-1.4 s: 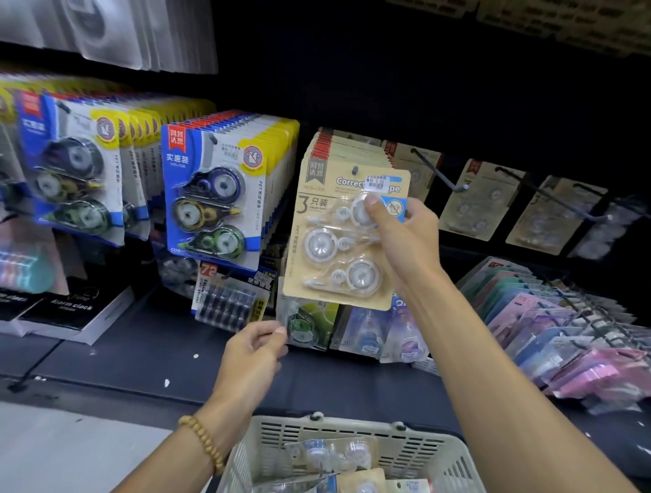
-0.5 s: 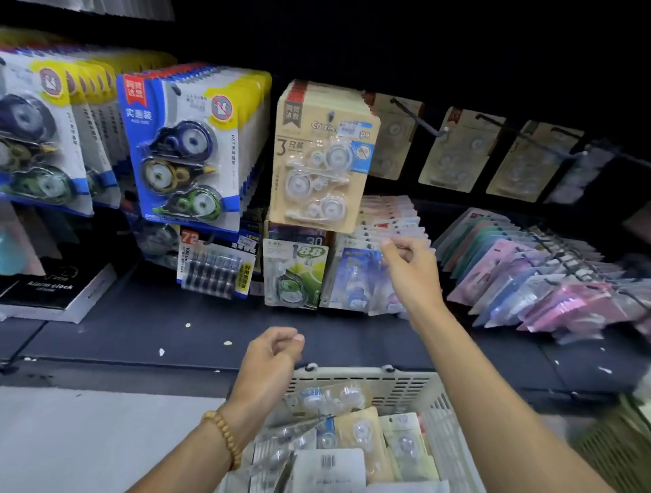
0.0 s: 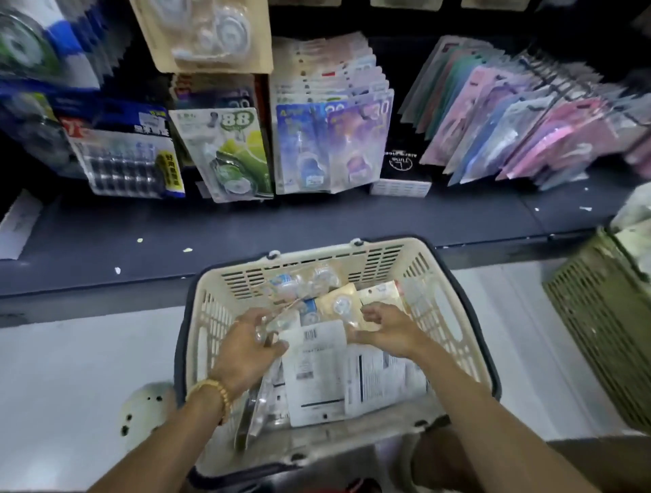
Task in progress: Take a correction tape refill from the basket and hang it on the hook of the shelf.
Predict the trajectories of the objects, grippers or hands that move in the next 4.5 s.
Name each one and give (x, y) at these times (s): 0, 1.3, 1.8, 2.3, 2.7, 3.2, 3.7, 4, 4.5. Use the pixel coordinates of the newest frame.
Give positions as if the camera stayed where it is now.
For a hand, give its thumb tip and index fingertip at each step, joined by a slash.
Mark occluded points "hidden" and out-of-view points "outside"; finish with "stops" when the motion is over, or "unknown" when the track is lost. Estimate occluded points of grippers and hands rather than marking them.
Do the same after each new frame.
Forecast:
tan correction tape three-pack: (316, 371) (350, 315) (291, 295) (305, 256) (299, 205) outside outside stops
pale yellow correction tape three-pack: hidden (277, 293) (242, 261) (182, 205) (91, 120) (44, 83) (39, 95) (32, 117) (14, 33)
pale yellow correction tape three-pack: hidden (267, 369) (276, 354) (260, 325) (206, 258) (173, 234) (166, 245) (154, 258) (167, 214)
left hand: (286, 346)/(274, 316) (272, 344)/(267, 322) (260, 330)/(263, 317) (252, 298)/(244, 277) (191, 232)/(185, 209) (159, 209)/(152, 188) (151, 222)/(150, 196) (138, 234)/(139, 207) (128, 177)/(145, 169)
right hand: (349, 337)/(361, 313) (346, 294)/(342, 284) (270, 310)/(273, 287) (280, 262)/(307, 203) (275, 161)/(303, 163) outside outside outside (211, 102)/(214, 128)

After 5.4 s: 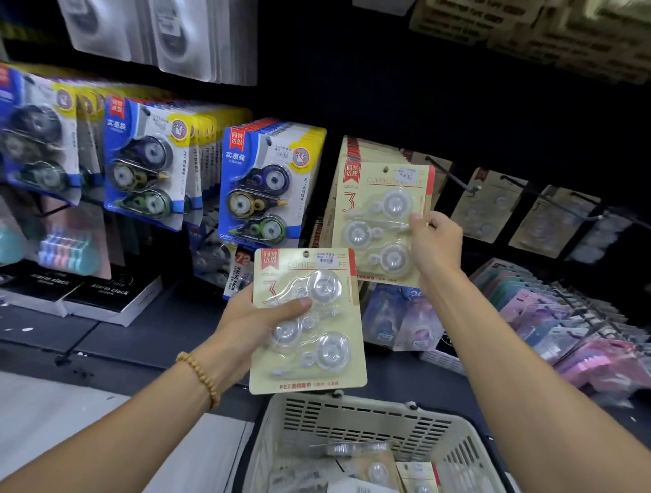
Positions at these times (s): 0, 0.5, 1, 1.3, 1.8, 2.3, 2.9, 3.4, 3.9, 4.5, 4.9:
pale yellow correction tape three-pack: (384, 223) (375, 217) (369, 205) (383, 198) (383, 198) hidden hidden hidden hidden hidden hidden
pale yellow correction tape three-pack: (306, 320) (306, 317) (318, 311) (338, 306) (373, 279) (390, 216) (371, 212) (373, 208) (373, 208) hidden hidden
tan correction tape three-pack: hidden hidden hidden hidden (310, 312) (308, 310) (295, 308) (327, 310) (372, 247) (372, 226) (367, 218)
left hand: (311, 308)/(302, 288) (309, 306)/(300, 287) (321, 298)/(310, 282) (341, 294)/(332, 280) (340, 285)/(334, 272) (311, 294)/(306, 279) (293, 289)/(292, 278) (321, 285)/(323, 277) (301, 304)/(302, 302) (305, 329)/(306, 330) (314, 346)/(314, 347)
right hand: (417, 215)/(413, 228) (397, 206)/(404, 211) (381, 204)/(405, 215) (372, 262)/(376, 267) (381, 268)/(395, 259) (401, 202)/(416, 198) (389, 211)/(396, 232) (353, 274)/(359, 271) (399, 211)/(413, 206) (400, 185)/(412, 189) (393, 192)/(400, 208)

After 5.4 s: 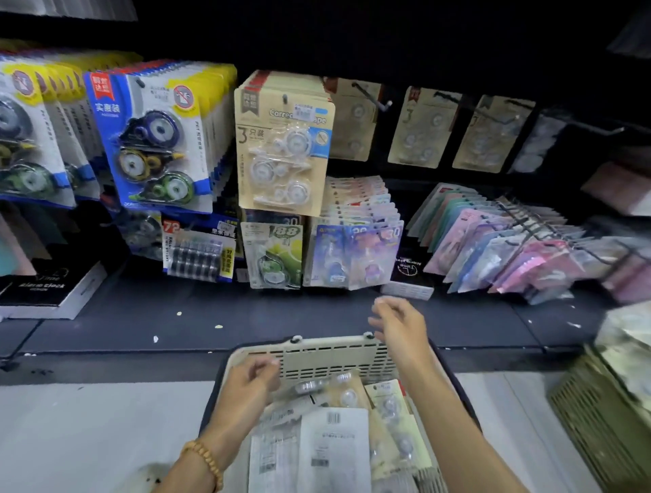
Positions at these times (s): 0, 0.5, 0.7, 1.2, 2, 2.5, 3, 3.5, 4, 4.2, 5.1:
tan correction tape three-pack: (351, 401) (351, 401) (351, 401) (351, 401) (364, 400) (342, 403) (400, 356) (427, 301) (419, 291) (402, 298) (351, 288)
pale yellow correction tape three-pack: (398, 425) (398, 425) (398, 425) (398, 425) (393, 446) (414, 437) (439, 427) (430, 391) (419, 378) (416, 360) (353, 344)
tan correction tape three-pack: (334, 450) (334, 450) (334, 450) (332, 453) (327, 454) (325, 463) (376, 423) (368, 366) (361, 354) (345, 371) (277, 350)
pale yellow correction tape three-pack: hidden hidden hidden hidden (294, 402) (289, 411) (288, 389) (301, 377) (299, 373) (285, 383) (263, 333)
left hand: (276, 362)/(282, 366) (308, 427)/(305, 428) (306, 428)/(289, 411) (299, 421)/(290, 403) (280, 410)/(283, 420) (275, 408)/(281, 414) (263, 375)/(275, 375) (331, 361)/(322, 350) (326, 350)/(323, 342) (327, 355)/(326, 349) (309, 335)/(317, 325)
right hand: (377, 303)/(372, 303) (376, 415)/(384, 409) (358, 427)/(379, 409) (342, 423)/(362, 412) (385, 411)/(391, 404) (337, 451)/(347, 418) (404, 398)/(409, 372) (406, 345)/(418, 322) (429, 312)/(428, 305) (426, 312)/(426, 306) (388, 290)/(382, 297)

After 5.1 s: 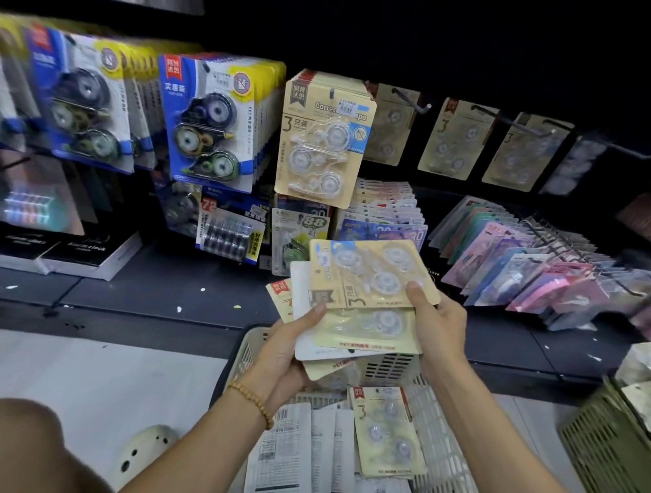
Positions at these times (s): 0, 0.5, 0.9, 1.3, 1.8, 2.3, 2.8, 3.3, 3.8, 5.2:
tan correction tape three-pack: (372, 273) (365, 274) (387, 144) (383, 127) (362, 144) (319, 148) stops
pale yellow correction tape three-pack: (368, 327) (334, 321) (308, 262) (303, 256) (296, 259) (298, 293) (336, 221) (334, 152) (321, 147) (423, 166)
tan correction tape three-pack: (303, 310) (285, 279) (257, 248) (248, 244) (244, 243) (241, 276) (258, 264) (253, 261) (249, 269) (318, 276)
pale yellow correction tape three-pack: (285, 305) (263, 285) (232, 249) (225, 248) (219, 248) (215, 279) (247, 327) (227, 325) (217, 333) (275, 332)
left hand: (328, 311)/(335, 306) (311, 310)/(310, 288) (286, 273)/(286, 255) (277, 267)/(280, 250) (271, 270)/(274, 252) (268, 304)/(271, 287) (267, 275)/(266, 258) (253, 276)/(249, 256) (248, 284)/(243, 265) (311, 289)/(309, 268)
right hand: (406, 283)/(400, 290) (386, 265)/(381, 266) (392, 154)/(410, 141) (384, 135)/(410, 132) (364, 165)/(374, 177) (324, 254)/(340, 251) (350, 197)/(372, 169) (343, 117)/(367, 92) (336, 122)/(362, 120) (446, 145)/(447, 142)

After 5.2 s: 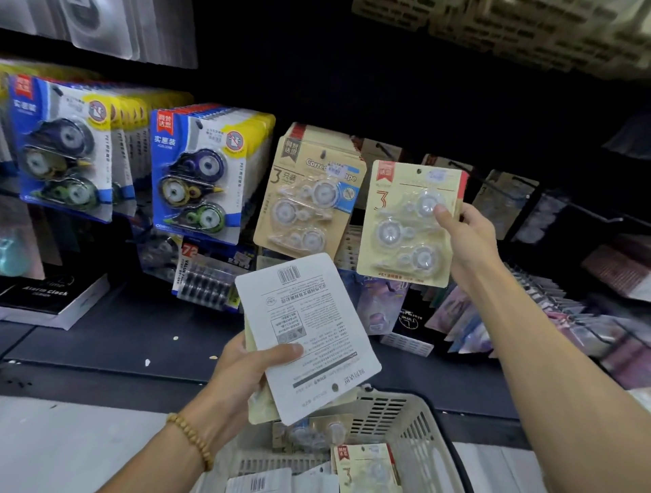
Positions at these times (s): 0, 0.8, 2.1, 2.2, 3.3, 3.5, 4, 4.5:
pale yellow correction tape three-pack: (411, 224) (408, 225) (402, 217) (400, 205) (412, 210) (412, 210) hidden hidden
tan correction tape three-pack: (307, 337) (314, 341) (323, 343) (324, 343) (401, 297) (439, 285) (410, 223) (399, 216)
pale yellow correction tape three-pack: (260, 405) (266, 406) (275, 407) (274, 407) (321, 370) (331, 355) (335, 348) (326, 347)
left hand: (301, 353)/(298, 328) (309, 358)/(305, 333) (316, 360)/(311, 336) (319, 358)/(312, 335) (309, 336)/(320, 349) (315, 330)/(327, 330) (320, 321)/(332, 317) (308, 324)/(319, 322)
right hand: (433, 206)/(433, 202) (433, 207)/(429, 209) (423, 206)/(425, 215) (418, 212)/(430, 217) (445, 304)/(437, 307) (482, 267)/(474, 271) (443, 203)/(433, 206) (433, 214)/(431, 224)

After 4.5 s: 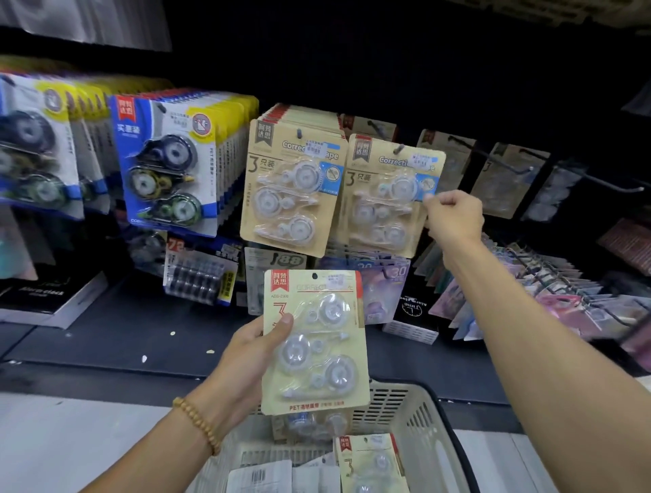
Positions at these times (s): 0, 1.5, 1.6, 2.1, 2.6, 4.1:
pale yellow correction tape three-pack: (314, 341) (394, 204) (388, 198) (374, 192) (374, 192) hidden
pale yellow correction tape three-pack: (370, 466) (370, 466) (370, 466) (370, 466) (370, 466) outside
bunch of white-backed correction tape packs: (279, 478) (279, 478) (279, 478) (279, 478) (279, 478) outside
left hand: (290, 318)/(304, 315) (291, 361)/(293, 354) (291, 363)/(293, 357) (290, 384)/(294, 378) (311, 472)/(311, 462) outside
right hand: (426, 193)/(424, 204) (416, 176)/(419, 180) (410, 178)/(413, 186) (417, 226)/(414, 236) (397, 430)/(393, 430) (357, 491)/(362, 462)

